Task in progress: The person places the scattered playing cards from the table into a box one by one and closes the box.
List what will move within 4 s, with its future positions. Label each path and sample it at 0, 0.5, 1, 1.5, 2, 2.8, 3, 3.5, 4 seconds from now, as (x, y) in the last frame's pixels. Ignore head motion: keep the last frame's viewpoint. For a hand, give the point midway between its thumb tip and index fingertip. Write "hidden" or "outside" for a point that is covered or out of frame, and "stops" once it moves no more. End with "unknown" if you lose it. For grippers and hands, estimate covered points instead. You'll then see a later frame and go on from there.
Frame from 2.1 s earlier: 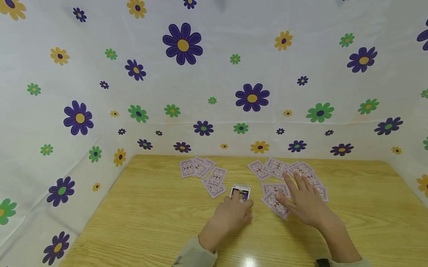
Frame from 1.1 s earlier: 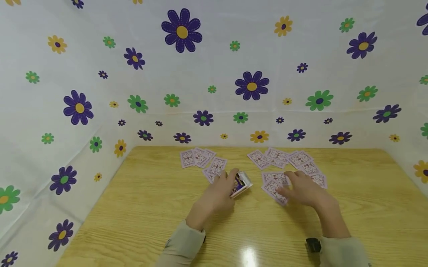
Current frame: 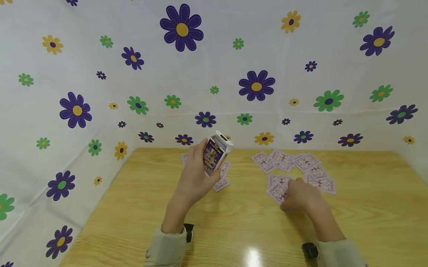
purple playing card box: (214, 155) (211, 155) (215, 157) (221, 166) (228, 178) (234, 182) (234, 182) (235, 183) (237, 184)
pink-backed playing card: (281, 197) (280, 195) (278, 196) (281, 193) (282, 177) (267, 171) (264, 173) stops
left hand: (206, 155) (204, 154) (207, 157) (210, 165) (217, 174) (223, 179) (222, 179) (225, 180) (226, 179)
right hand: (275, 198) (275, 201) (274, 194) (276, 185) (282, 169) (272, 169) (267, 169) (266, 171) (269, 168)

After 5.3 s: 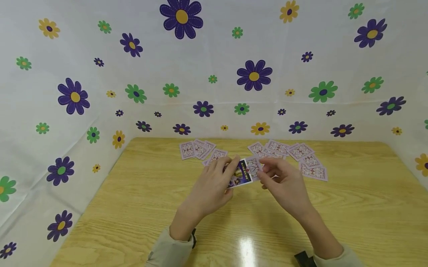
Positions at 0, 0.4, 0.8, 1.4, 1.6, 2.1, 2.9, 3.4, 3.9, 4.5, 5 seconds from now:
purple playing card box: (238, 174) (240, 174) (240, 173) (238, 172) (238, 172) (236, 170) (234, 169) stops
pink-backed playing card: (310, 162) (310, 162) (310, 162) (310, 162) (310, 162) (310, 162) (309, 161) (309, 161) (313, 164) (318, 164) (324, 158)
pink-backed playing card: (301, 152) (301, 152) (301, 152) (301, 152) (301, 152) (301, 152) (301, 152) (301, 152) (301, 157) (305, 158) (292, 160)
left hand: (228, 170) (229, 170) (228, 170) (228, 169) (227, 169) (224, 167) (221, 166) stops
right hand: (249, 167) (247, 167) (246, 167) (238, 173) (237, 174) (242, 171) (286, 156) (295, 167) (303, 163) (310, 161) (317, 156)

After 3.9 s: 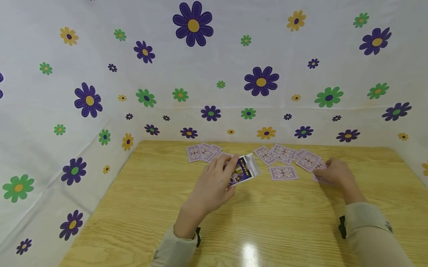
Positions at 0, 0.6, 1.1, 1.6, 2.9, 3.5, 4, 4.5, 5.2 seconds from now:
purple playing card box: (240, 171) (239, 171) (239, 172) (238, 171) (245, 175) (248, 179) (250, 180) stops
pink-backed playing card: (319, 168) (324, 168) (330, 162) (323, 158) (300, 167) (282, 173) (278, 173) (278, 174) (275, 175)
pink-backed playing card: (308, 160) (310, 162) (298, 162) stops
left hand: (228, 168) (226, 168) (227, 169) (226, 169) (233, 172) (237, 175) (239, 176) stops
right hand: (309, 167) (316, 165) (323, 160) (319, 155) (294, 155) (281, 159) (276, 161) (276, 161) (272, 163)

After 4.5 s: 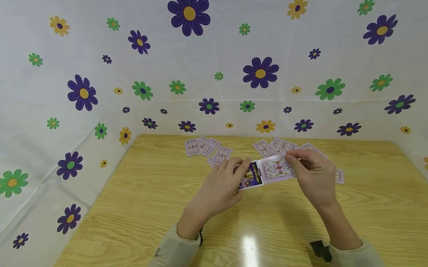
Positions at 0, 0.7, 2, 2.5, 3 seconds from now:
pink-backed playing card: (276, 168) (274, 170) (267, 171) (265, 168) (262, 165)
right hand: (275, 155) (271, 157) (260, 162) (258, 164) (255, 165)

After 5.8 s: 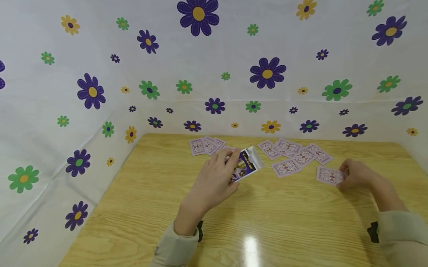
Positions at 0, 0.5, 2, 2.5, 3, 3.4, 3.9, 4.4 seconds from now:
purple playing card box: (243, 165) (244, 166) (250, 169) (249, 169) (250, 169) (250, 169) (253, 172) (255, 171)
pink-backed playing card: (330, 177) (329, 175) (282, 156) (280, 163) (279, 163) (279, 162) (276, 166) (272, 167)
left hand: (230, 164) (232, 164) (238, 166) (238, 166) (238, 166) (239, 166) (241, 167) (242, 168)
right hand: (325, 176) (321, 176) (282, 157) (278, 161) (279, 162) (283, 160) (277, 164) (271, 166)

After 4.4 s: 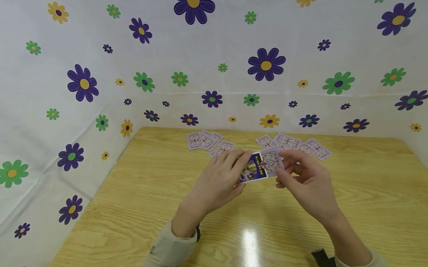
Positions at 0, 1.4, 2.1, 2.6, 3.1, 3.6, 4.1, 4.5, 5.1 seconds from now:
purple playing card box: (251, 168) (249, 165) (246, 163) (243, 160) stops
pink-backed playing card: (283, 164) (283, 164) (283, 164) (283, 164) (284, 165) (291, 169) (290, 167) (288, 156) (284, 145)
left hand: (238, 165) (236, 162) (232, 161) stops
right hand: (267, 162) (253, 170) (272, 161) (281, 164) (277, 165) (285, 166) (290, 159) (291, 148) (288, 145)

